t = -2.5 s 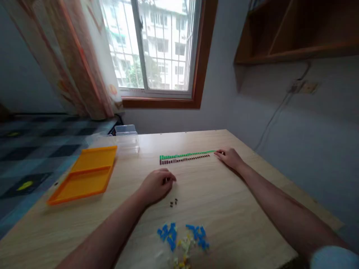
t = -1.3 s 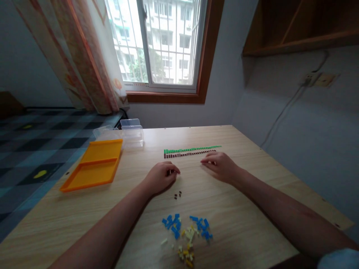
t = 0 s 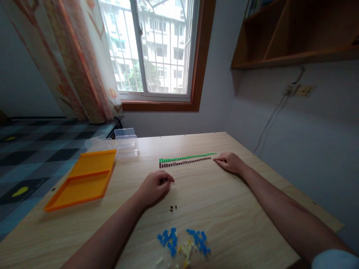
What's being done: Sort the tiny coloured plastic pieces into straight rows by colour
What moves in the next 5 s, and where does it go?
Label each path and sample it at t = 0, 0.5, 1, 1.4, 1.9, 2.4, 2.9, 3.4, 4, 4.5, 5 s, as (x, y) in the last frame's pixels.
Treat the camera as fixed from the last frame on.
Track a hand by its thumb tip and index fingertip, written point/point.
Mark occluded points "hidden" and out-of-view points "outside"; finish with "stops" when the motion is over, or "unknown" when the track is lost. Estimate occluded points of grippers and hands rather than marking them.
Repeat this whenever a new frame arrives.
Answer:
tiny brown plastic piece: (176, 207) (176, 207) (176, 207) (176, 207) (188, 202) (216, 163) (214, 156) (213, 156) (212, 158) stops
tiny brown plastic piece: (171, 207) (171, 207) (171, 207) (171, 207) (171, 207) (171, 207) (171, 207) (171, 207) (171, 207) (177, 206) (184, 195)
right hand: (216, 161)/(213, 161) (214, 158)/(212, 157) (216, 156)/(213, 155) (188, 204)/(182, 204) (191, 203)/(190, 204) (217, 163)/(216, 165) (215, 157)/(213, 157) (215, 157)/(213, 158) (185, 211)/(176, 212) (180, 208)/(177, 210) (188, 196)/(184, 199)

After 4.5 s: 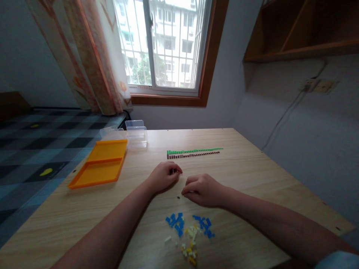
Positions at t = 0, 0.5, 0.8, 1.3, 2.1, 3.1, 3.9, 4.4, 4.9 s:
tiny brown plastic piece: (183, 194) (190, 184) (195, 180) (212, 156) (221, 151) stops
tiny brown plastic piece: (178, 197) (178, 197) (178, 197) (178, 197) (178, 197) (178, 197) (178, 197) (185, 195) (206, 169)
right hand: (186, 195)/(183, 197) (194, 186)/(190, 188) (198, 181)/(195, 182) (214, 159)/(211, 159) (224, 152)/(222, 151) (221, 151)/(219, 152) (190, 200)/(183, 199) (189, 197)/(188, 198) (210, 172)/(208, 173)

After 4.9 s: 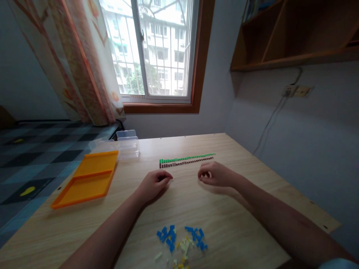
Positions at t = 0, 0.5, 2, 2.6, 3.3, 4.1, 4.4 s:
tiny brown plastic piece: (199, 177) (217, 157) (216, 155) (214, 159) stops
small blue plastic brick: hidden hidden hidden hidden (202, 233) (204, 228) (195, 207)
left hand: (169, 179)/(172, 180) (169, 179)/(172, 181) (169, 179)/(172, 181) (168, 182)/(169, 185) (170, 210)/(170, 208) (171, 203)/(155, 213) (171, 197)/(155, 209)
right hand: (203, 179)/(201, 180) (218, 158)/(216, 159) (217, 155)/(215, 155) (216, 160)/(214, 159) (187, 187)/(188, 188) (206, 228)/(211, 219) (199, 207)/(191, 205)

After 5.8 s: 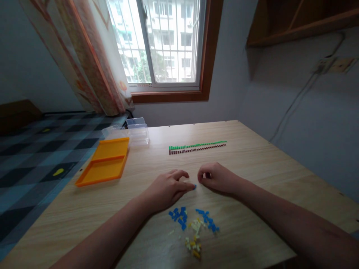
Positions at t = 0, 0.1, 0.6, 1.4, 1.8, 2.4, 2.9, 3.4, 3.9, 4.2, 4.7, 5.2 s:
small blue plastic brick: (195, 186) (193, 187) (179, 182) (180, 179) (180, 170) (170, 159) stops
small blue plastic brick: (199, 211) (199, 211) (199, 211) (198, 183) (184, 179) (184, 179) (185, 177) (176, 160) (176, 160) (174, 158) stops
left hand: (187, 190)/(196, 190) (187, 189)/(194, 190) (178, 180)/(178, 183) (178, 180)/(181, 182) (178, 177)/(183, 174) (167, 169)/(170, 161) (168, 167)/(169, 160) (169, 162)/(170, 162) stops
right hand: (203, 181)/(200, 184) (202, 180)/(199, 183) (203, 203)/(199, 205) (200, 184)/(200, 188) (193, 178)/(187, 166) (192, 181)/(185, 177) (190, 179)/(185, 179) (180, 161)/(177, 163) (181, 162)/(177, 164) (180, 160)/(174, 160) stops

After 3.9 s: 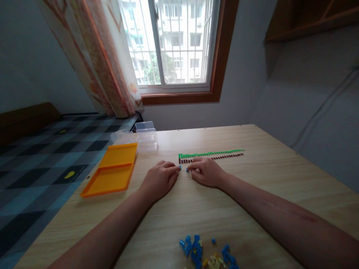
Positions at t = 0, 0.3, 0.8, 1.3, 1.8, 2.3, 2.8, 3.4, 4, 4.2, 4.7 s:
left hand: (177, 172)/(181, 171) (177, 172)/(181, 170) (176, 172)/(181, 169) (176, 171)/(180, 170) (177, 172)/(182, 169) (177, 172)/(182, 169) (175, 170)/(179, 167) (176, 190)/(178, 194) (188, 243)/(174, 226) (186, 232)/(174, 224) (192, 229)/(177, 222)
right hand: (192, 172)/(188, 173) (191, 169)/(184, 168) (191, 168)/(184, 166) (189, 167)/(182, 166) (189, 167)/(183, 165) (189, 168)/(182, 166) (189, 168)/(183, 166) (190, 178)/(192, 181) (199, 236)/(208, 218) (195, 220)/(206, 212) (197, 245)/(211, 221)

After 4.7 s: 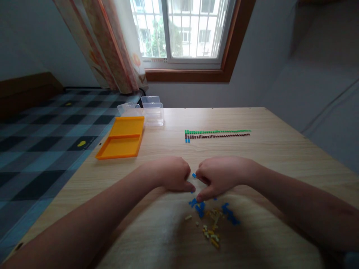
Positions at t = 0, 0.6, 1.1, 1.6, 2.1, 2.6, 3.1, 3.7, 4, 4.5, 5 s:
heap of blue plastic pieces: (198, 207) (199, 206) (198, 201) (198, 202) (196, 192) (196, 188) (196, 185) (194, 185) (197, 185) stops
heap of blue plastic pieces: (230, 214) (230, 214) (230, 214) (230, 214) (230, 214) (230, 214) (230, 214) (230, 214) (230, 214) (230, 213) (221, 201)
left hand: (194, 191)/(180, 186) (195, 203)/(181, 191) (196, 195)/(181, 188) (197, 193)/(181, 187) (198, 189)/(182, 185) (196, 207)/(185, 185) (193, 191)/(182, 184) (193, 193)/(181, 183) (193, 190)/(180, 182) (193, 187)/(179, 180) (191, 184)/(178, 178)
right hand: (198, 201)/(211, 186) (199, 192)/(212, 185) (210, 202)/(212, 185) (201, 204)/(211, 186) (201, 190)/(211, 183) (198, 199)/(209, 187) (200, 211)/(204, 185) (199, 187)/(211, 182) (209, 185)/(218, 183) (229, 216)/(237, 207) (221, 203)/(228, 195)

